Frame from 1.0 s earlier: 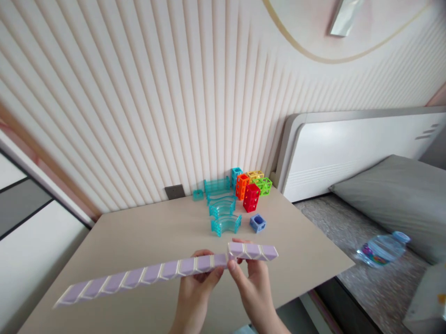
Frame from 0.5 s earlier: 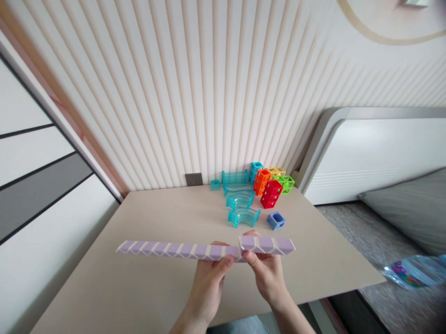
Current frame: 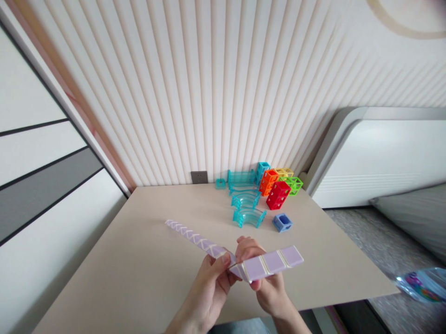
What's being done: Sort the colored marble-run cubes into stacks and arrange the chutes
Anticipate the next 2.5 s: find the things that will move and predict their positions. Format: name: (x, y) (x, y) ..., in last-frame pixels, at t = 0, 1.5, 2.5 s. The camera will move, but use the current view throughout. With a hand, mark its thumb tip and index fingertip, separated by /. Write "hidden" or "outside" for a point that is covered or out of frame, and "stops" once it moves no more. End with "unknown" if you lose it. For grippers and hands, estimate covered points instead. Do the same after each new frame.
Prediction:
purple and white snake puzzle: (222, 254) (174, 255) (181, 253)
left hand: (227, 254)/(228, 262) (217, 250)/(215, 252) (224, 257)/(217, 249)
right hand: (256, 287)/(241, 267) (241, 260)/(235, 235) (243, 260)/(249, 234)

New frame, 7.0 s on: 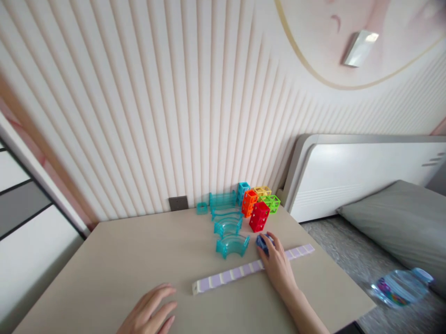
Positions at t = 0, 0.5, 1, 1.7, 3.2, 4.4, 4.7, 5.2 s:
periwinkle blue cube: (263, 243) (256, 253) stops
curved teal chute: (232, 246) (232, 246) (220, 244) (166, 248) (140, 242) (117, 246) stops
curved teal chute: hidden hidden hidden (216, 224) (181, 229) (165, 212) (166, 214) (170, 222)
right hand: (262, 246)/(260, 236) (245, 246)/(247, 225) (230, 250)/(222, 234) (180, 249)/(169, 233) (189, 235)/(182, 226) (178, 220)/(171, 220) (168, 225)/(171, 218) (165, 234)/(169, 227)

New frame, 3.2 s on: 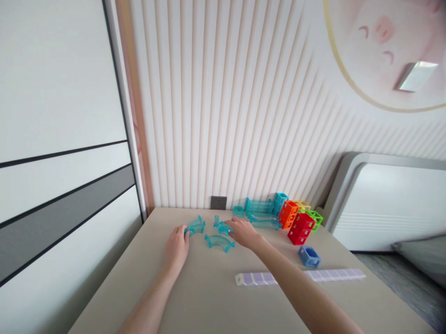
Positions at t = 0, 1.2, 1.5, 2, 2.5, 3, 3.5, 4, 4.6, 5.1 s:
curved teal chute: (194, 227) (178, 226) (180, 227) (180, 225) (178, 223) stops
curved teal chute: (222, 226) (208, 208) (208, 211) (211, 219) (211, 219) (215, 220) stops
curved teal chute: (263, 221) (263, 221) (263, 221) (263, 221) (263, 221) (261, 223) (214, 223) (158, 215) (148, 223) (154, 225)
left hand: (185, 231)/(188, 230) (167, 234)/(172, 225) (170, 236)/(176, 226) (175, 234)/(176, 226) (184, 234)/(188, 227) (188, 234)/(189, 227) (208, 241)/(206, 221) (166, 221)/(163, 210) (160, 227)/(155, 223) (163, 229)/(162, 225)
right hand: (231, 233)/(224, 224) (221, 217)/(214, 216) (212, 220)/(213, 215) (209, 227)/(211, 222) (221, 224)/(219, 215) (265, 228)/(263, 219) (224, 233)/(226, 227) (197, 220)/(200, 223) (240, 200)/(241, 199) (257, 210)/(257, 202)

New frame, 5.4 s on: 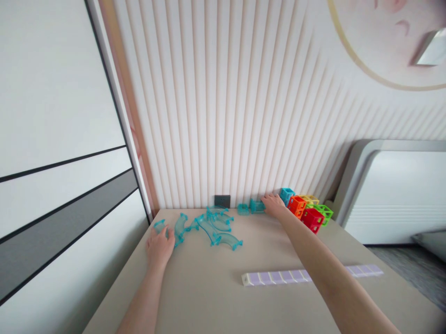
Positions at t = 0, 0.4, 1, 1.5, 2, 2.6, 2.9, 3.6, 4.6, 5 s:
straight teal chute: (260, 207) (259, 212) (260, 219) (231, 212) (208, 224) (200, 238) stops
straight teal chute: (259, 203) (258, 209) (258, 215) (228, 207) (205, 212) (196, 213) (204, 210) (206, 218) stops
right hand: (262, 207)/(262, 201) (261, 214)/(261, 208) (261, 223)/(260, 216) (234, 218)/(234, 210) (207, 215)/(209, 209) (195, 220)/(197, 213) (202, 213)/(204, 207) (237, 211)/(238, 206) (242, 226)/(238, 221) (316, 253)/(317, 245)

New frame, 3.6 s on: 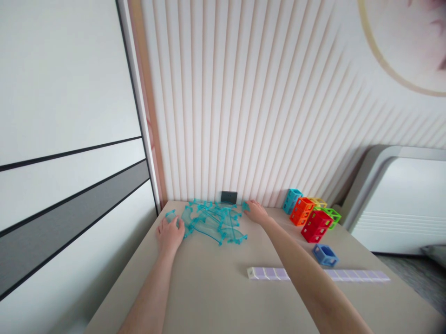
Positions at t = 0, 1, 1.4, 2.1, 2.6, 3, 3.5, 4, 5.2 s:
periwinkle blue cube: (325, 255) (325, 255) (325, 254) (227, 259) (175, 236) (176, 240) stops
red cube: (311, 234) (311, 234) (311, 234) (311, 234) (314, 235) (299, 230) (198, 221) (186, 203) (182, 208)
red cube: (316, 226) (316, 226) (316, 226) (316, 226) (317, 226) (297, 222) (244, 225) (257, 237) (205, 247)
red cube: (321, 218) (321, 218) (321, 218) (321, 218) (321, 218) (295, 213) (253, 229) (255, 226) (248, 224)
curved teal chute: (171, 216) (171, 216) (174, 219) (178, 222) stops
left hand: (179, 220)/(177, 217) (180, 219)/(177, 215) (176, 218)/(175, 213) (219, 266)/(231, 248) (180, 237)/(176, 221) (200, 237)/(194, 217) (206, 222)/(202, 215) (187, 205)/(187, 202) (205, 249)/(210, 234)
right hand: (243, 208)/(245, 203) (250, 222)/(246, 217) (323, 254)/(324, 247) (248, 277)/(244, 257) (318, 231)/(325, 224) (298, 231)/(297, 220) (255, 235)/(251, 226) (259, 231)/(257, 221) (248, 218)/(247, 216)

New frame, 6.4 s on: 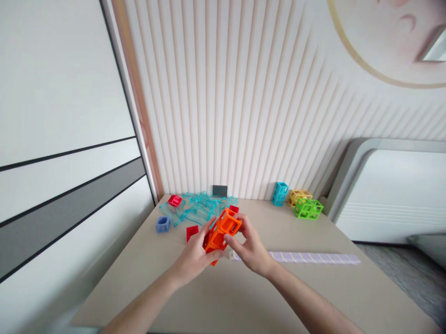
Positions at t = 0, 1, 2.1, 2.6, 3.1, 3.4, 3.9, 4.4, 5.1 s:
orange cube: (213, 249) (149, 216) (157, 214) (156, 214) (156, 215) (156, 215) (155, 213) (152, 215) (152, 215)
orange cube: (220, 237) (246, 222) (242, 220) (237, 222) stops
orange cube: (229, 222) (246, 213) (245, 215) (247, 208) (242, 203) (241, 204) (241, 204) hidden hidden
cyan cube: (278, 200) (278, 200) (278, 200) (278, 200) (278, 200) (277, 201) (274, 201) (210, 216) (186, 210)
stack of two cyan cubes: (281, 190) (281, 190) (281, 190) (281, 190) (281, 190) (281, 190) (279, 190) (221, 198) (227, 199)
left hand: (224, 249)/(217, 217) (154, 209)/(152, 212) (161, 212)/(160, 208) (157, 209)/(157, 206) (157, 210)/(157, 208) (157, 210)/(158, 208) (158, 209)/(159, 204) (215, 213)/(214, 202) (190, 211)/(191, 203)
right hand: (227, 235)/(229, 222) (249, 221)/(246, 215) (249, 220)/(243, 219) (244, 214)/(247, 207) (238, 203)/(241, 199) (259, 194)/(264, 190) (275, 191)/(284, 190) (225, 199)/(225, 196) (228, 199)/(228, 201)

